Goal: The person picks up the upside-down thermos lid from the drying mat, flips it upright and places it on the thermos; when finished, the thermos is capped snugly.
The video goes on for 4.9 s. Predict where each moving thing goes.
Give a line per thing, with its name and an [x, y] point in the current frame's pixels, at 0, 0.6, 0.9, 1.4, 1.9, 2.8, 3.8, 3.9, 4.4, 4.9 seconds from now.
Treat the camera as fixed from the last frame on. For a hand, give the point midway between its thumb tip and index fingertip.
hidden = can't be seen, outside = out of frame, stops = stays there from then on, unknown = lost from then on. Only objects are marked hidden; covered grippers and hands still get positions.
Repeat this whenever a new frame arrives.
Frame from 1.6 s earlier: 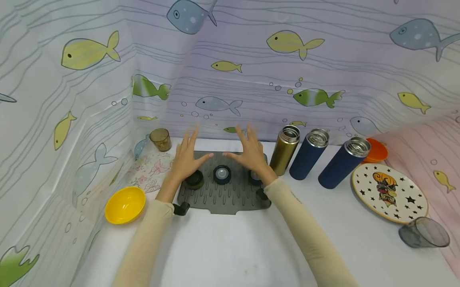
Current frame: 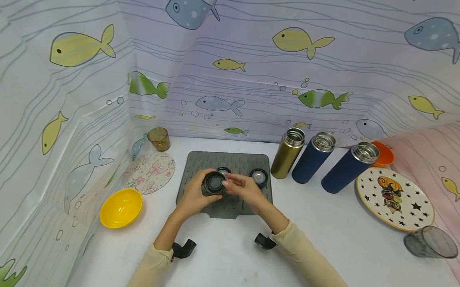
gold thermos lid: [213, 183] [222, 183] [229, 180] [230, 182] [232, 182] [258, 167] [284, 164] [288, 162] [304, 159] [307, 162]
gold thermos: [287, 154] [287, 154] [287, 154] [287, 154] [287, 154] [288, 153] [295, 182] stops
left hand: [214, 184] [219, 185] [217, 178] [228, 183] [231, 184] [257, 167] [284, 164] [288, 163] [305, 160] [307, 162]
right hand: [220, 180] [225, 183] [231, 184] [233, 189] [244, 177] [286, 146] [295, 173] stops

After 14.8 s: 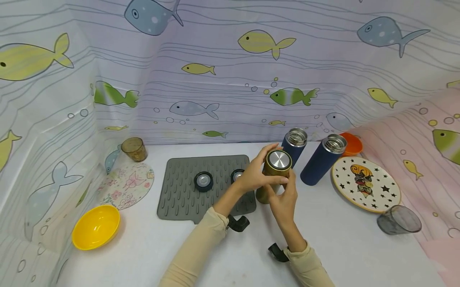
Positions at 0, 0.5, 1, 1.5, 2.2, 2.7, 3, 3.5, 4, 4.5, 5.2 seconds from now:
gold thermos lid: [278, 162] [279, 162] [278, 162] [275, 154] [268, 127] stops
gold thermos: [270, 182] [270, 182] [269, 182] [268, 174] [261, 148] stops
navy thermos lid: [203, 181] [203, 181] [203, 181] [203, 181] [203, 181] [203, 181] [202, 181] [203, 183] [213, 189] [216, 194] [225, 189]
left hand: [278, 160] [278, 161] [276, 164] [246, 159] [195, 173] [196, 178] [198, 180] [202, 182] [213, 190] [217, 195] [215, 189]
right hand: [270, 174] [271, 174] [270, 173] [267, 165] [261, 138] [262, 138] [262, 144] [255, 164] [224, 184] [222, 192] [230, 195]

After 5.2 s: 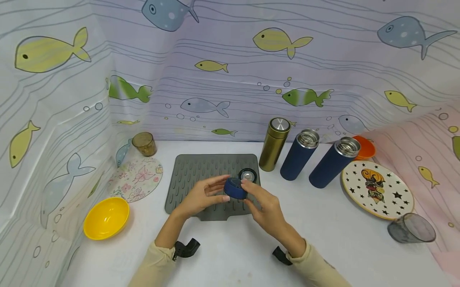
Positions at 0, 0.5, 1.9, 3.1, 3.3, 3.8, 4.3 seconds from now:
navy thermos lid: [235, 188] [235, 193] [264, 166] [284, 156] [288, 157] [294, 160] [294, 161]
navy thermos: [298, 155] [298, 155] [299, 155] [284, 181] stops
left hand: [224, 188] [234, 195] [263, 167] [283, 157] [287, 158] [293, 162] [292, 161]
right hand: [239, 194] [239, 201] [300, 145] [282, 169] stops

